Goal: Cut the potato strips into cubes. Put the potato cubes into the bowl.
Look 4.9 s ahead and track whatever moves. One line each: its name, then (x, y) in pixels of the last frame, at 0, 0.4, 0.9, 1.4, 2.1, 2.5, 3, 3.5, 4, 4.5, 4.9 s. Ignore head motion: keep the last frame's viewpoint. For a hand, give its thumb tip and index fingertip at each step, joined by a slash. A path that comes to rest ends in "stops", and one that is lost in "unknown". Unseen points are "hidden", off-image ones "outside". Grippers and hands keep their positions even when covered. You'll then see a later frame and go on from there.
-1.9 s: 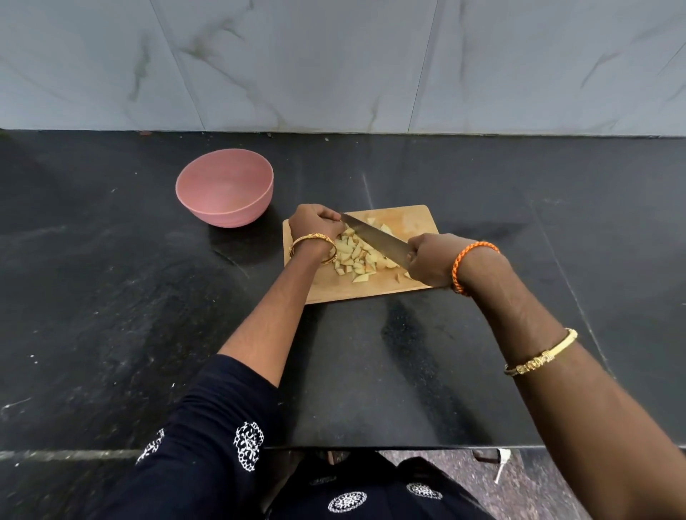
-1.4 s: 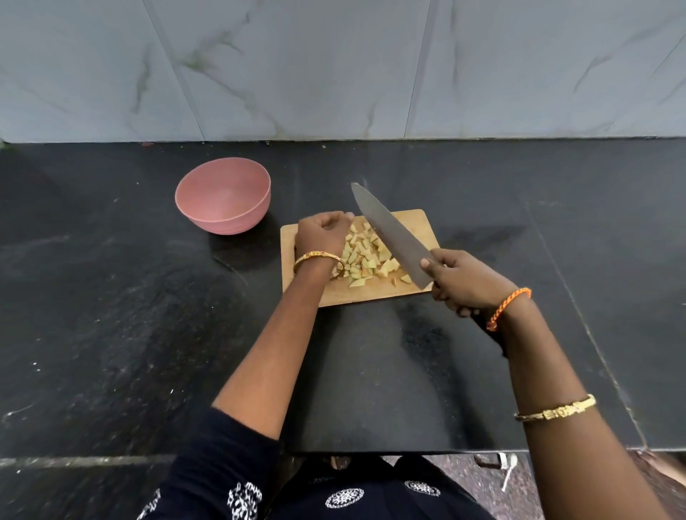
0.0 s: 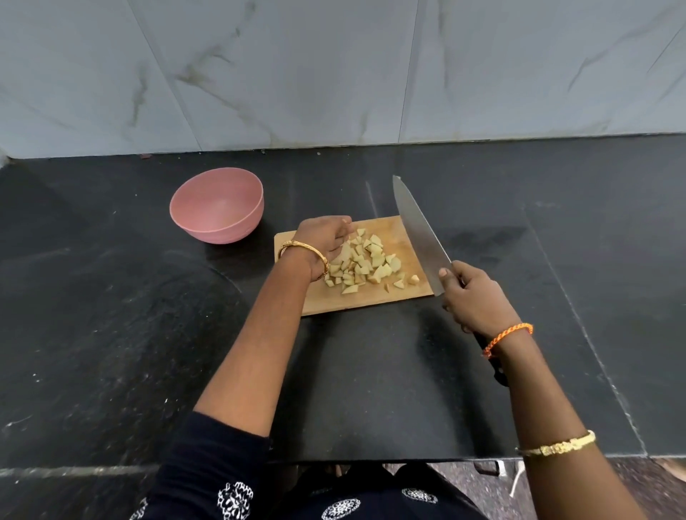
large chef's knife with black handle: (436, 268) (418, 284) (419, 291) (495, 269) (487, 276) stops
bunch of pale potato cubes: (362, 263) (362, 263) (362, 263) (362, 263) (362, 263) (357, 260) (356, 251) (352, 255) (347, 260) (358, 264) (354, 266)
left hand: (348, 225)/(351, 222) (343, 246)/(340, 231) (328, 225)/(322, 227) (340, 242)/(337, 227) (344, 294)/(322, 258) (353, 298)/(327, 256) (360, 282)/(332, 256) (350, 298)/(324, 251) (353, 292)/(329, 241) (352, 221)/(332, 215) (356, 212)/(360, 216)
right hand: (444, 269)/(446, 291) (430, 294)/(432, 285) (434, 317)/(431, 289) (493, 293)/(498, 285) (386, 291)/(417, 267) (372, 291)/(392, 261) (372, 271)/(381, 245) (369, 219)/(354, 216) (365, 255)/(345, 246) (355, 296)/(385, 259) (327, 283)/(353, 222)

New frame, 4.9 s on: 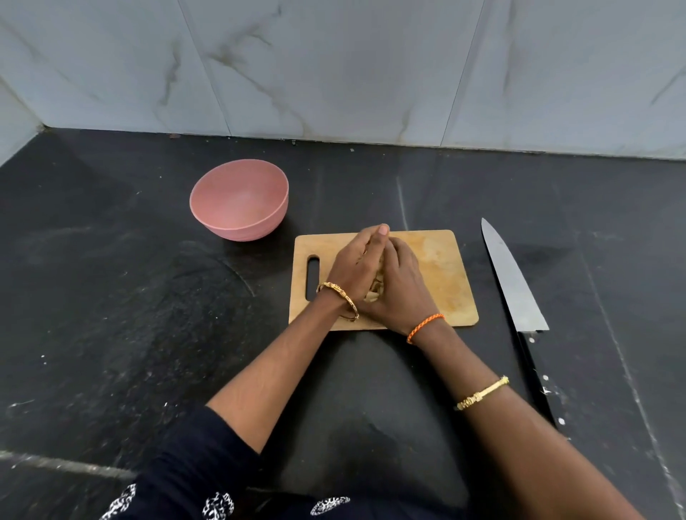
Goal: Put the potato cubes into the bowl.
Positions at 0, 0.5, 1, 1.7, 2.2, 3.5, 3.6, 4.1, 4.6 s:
bunch of pale potato cubes: (375, 283) (365, 276) (375, 280) (386, 255) (412, 239) (244, 214) stops
left hand: (386, 226)/(389, 228) (316, 223)/(341, 228) (350, 231)/(359, 229) (340, 239)/(357, 234) (372, 226)/(385, 217) (199, 145)/(227, 159) (202, 159)/(225, 163) (220, 171)/(227, 171) (364, 218)/(379, 232)
right hand: (345, 298)/(380, 234) (343, 287)/(364, 243) (355, 304)/(375, 245) (369, 260)/(371, 250) (434, 212)/(408, 215) (239, 164)/(220, 156) (237, 164)/(230, 155) (258, 153)/(238, 157) (375, 302)/(405, 269)

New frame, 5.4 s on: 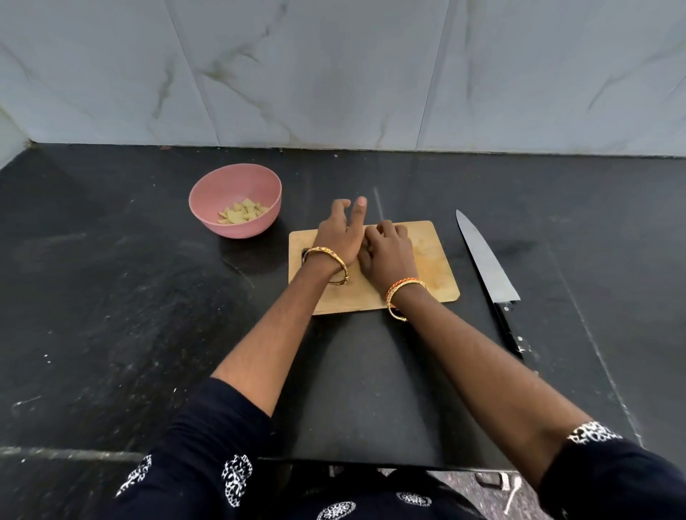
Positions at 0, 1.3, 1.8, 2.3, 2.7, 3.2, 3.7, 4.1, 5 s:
bunch of pale potato cubes: hidden (454, 237) (454, 239) (427, 240) (396, 233) (274, 169) hidden hidden hidden
left hand: (362, 197)/(352, 204) (426, 256)/(408, 243) (395, 245)/(393, 238) (389, 238)/(383, 244) (369, 224)/(375, 225) (254, 159)/(260, 163) (218, 171)/(224, 178) (218, 172)/(221, 176) (381, 261)/(378, 253)
right hand: (365, 242)/(369, 242) (442, 231)/(455, 233) (442, 232)/(456, 235) (419, 232)/(428, 236) (392, 226)/(394, 226) (269, 153)/(258, 155) (236, 153)/(228, 157) (241, 169)/(243, 178) (387, 266)/(383, 253)

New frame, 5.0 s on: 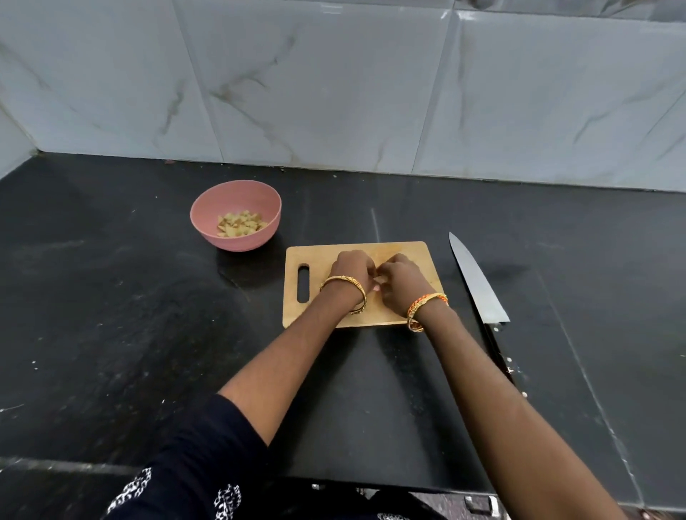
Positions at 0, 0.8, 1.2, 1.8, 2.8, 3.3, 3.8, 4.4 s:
left hand: (375, 278)/(373, 271) (371, 283)/(370, 276) (370, 283)/(366, 275) (356, 267)/(354, 260) (345, 284)/(347, 277) (355, 281)/(356, 283) (346, 276)/(349, 273) (307, 249)/(306, 244)
right hand: (381, 283)/(378, 271) (370, 274)/(374, 268) (381, 265)/(386, 262) (374, 265)/(377, 258) (351, 269)/(357, 266) (366, 278)/(366, 279) (364, 275)/(365, 270) (334, 281)/(347, 286)

